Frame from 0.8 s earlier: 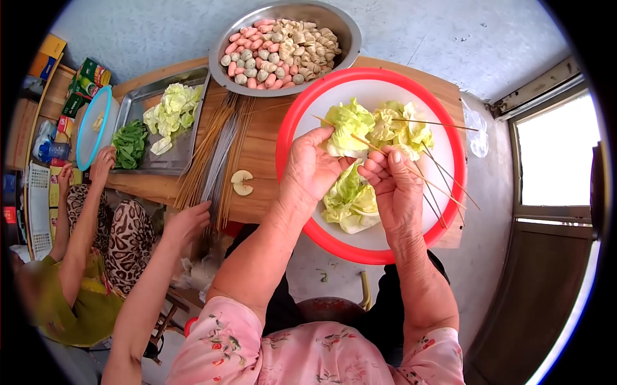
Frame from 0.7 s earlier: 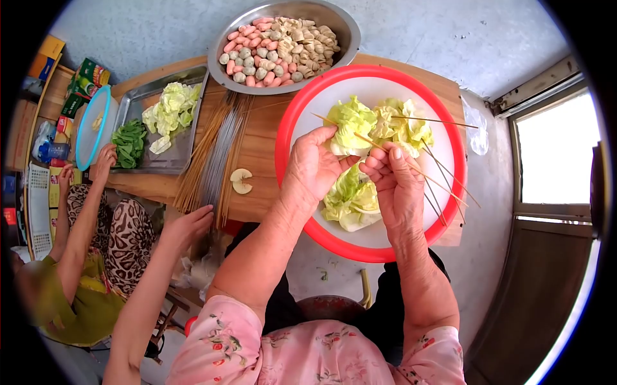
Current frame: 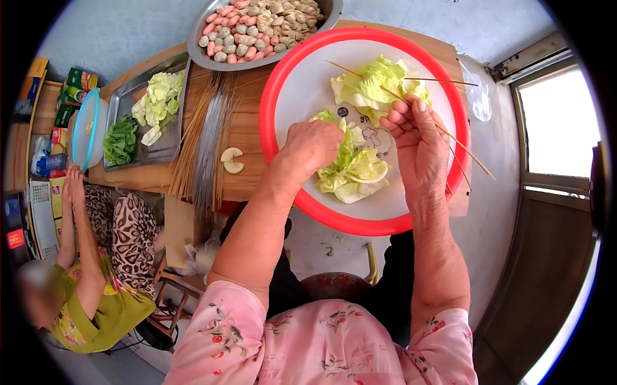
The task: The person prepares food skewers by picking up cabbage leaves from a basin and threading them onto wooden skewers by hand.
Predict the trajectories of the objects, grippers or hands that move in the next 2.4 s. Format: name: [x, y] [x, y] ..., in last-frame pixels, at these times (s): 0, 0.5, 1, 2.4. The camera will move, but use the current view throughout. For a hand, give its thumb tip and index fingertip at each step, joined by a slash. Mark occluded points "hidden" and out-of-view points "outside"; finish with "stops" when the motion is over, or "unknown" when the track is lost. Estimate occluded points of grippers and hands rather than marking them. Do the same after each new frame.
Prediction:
wooden skewer: [414, 109] [420, 110] [422, 114] [402, 121]
cabbage leaf: [377, 85] [382, 84] [383, 85] [353, 91]
cabbage leaf: [338, 144] [335, 147] [327, 86] [310, 70]
left hand: [331, 142]/[332, 141] [331, 127]/[329, 119] [313, 87]/[318, 78] [296, 72]/[309, 66]
right hand: [422, 103]/[407, 96] [426, 103]/[411, 97] [425, 104]/[412, 98] [399, 113]/[388, 106]

